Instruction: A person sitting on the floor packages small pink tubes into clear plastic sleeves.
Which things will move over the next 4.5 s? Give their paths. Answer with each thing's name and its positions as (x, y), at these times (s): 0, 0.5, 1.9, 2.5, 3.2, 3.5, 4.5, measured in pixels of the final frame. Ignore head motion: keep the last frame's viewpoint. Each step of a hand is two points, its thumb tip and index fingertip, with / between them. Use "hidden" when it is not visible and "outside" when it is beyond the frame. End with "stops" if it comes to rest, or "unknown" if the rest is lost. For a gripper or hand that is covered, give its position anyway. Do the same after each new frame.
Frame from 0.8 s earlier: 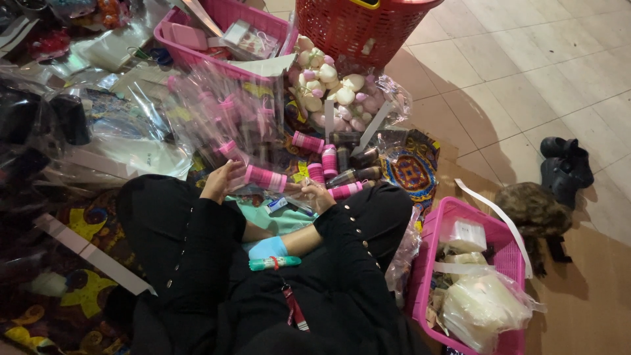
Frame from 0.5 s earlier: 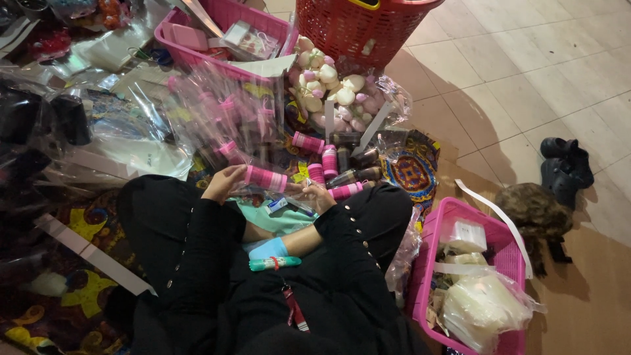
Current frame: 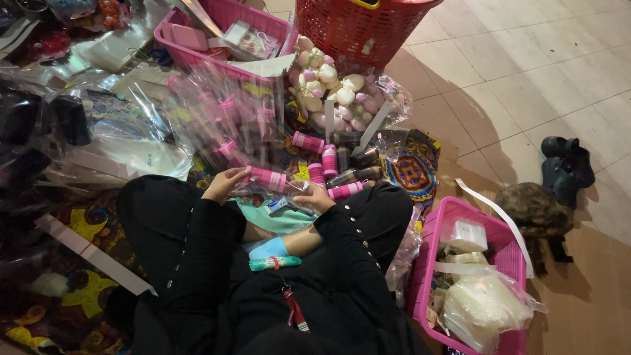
pink tube in clear plastic sleeve: (267, 178) (265, 181) (262, 179) (261, 180) (263, 181) (262, 182) (250, 168)
right hand: (288, 201)/(287, 182) (293, 204)/(285, 180) (297, 211)/(291, 175) (296, 211)/(291, 174) (292, 208)/(288, 173) (292, 209)/(287, 176) (322, 170)/(326, 169)

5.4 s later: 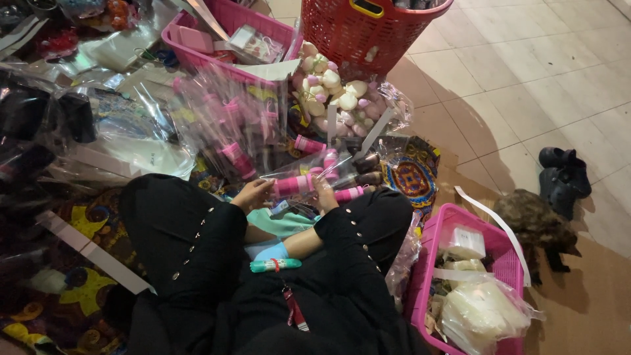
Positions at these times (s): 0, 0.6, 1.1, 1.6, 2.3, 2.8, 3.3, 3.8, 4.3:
pink tube in clear plastic sleeve: (293, 184) (296, 190) (291, 197) (293, 199) (291, 197) (263, 169) (258, 163) (252, 167) (252, 167)
left hand: (278, 179)/(275, 182) (277, 189)/(276, 189) (292, 210)/(287, 202) (291, 212)/(287, 203) (292, 209)/(288, 201) (273, 177)/(258, 170) (262, 174)/(249, 165) (223, 168)/(221, 168) (181, 161)/(178, 157)
right hand: (307, 174)/(307, 172) (312, 174)/(310, 174) (306, 177)/(307, 175) (304, 183)/(308, 185) (312, 177)/(313, 177) (317, 178)/(321, 175) (317, 181)/(320, 178) (313, 181)/(316, 177) (312, 181)/(314, 179)

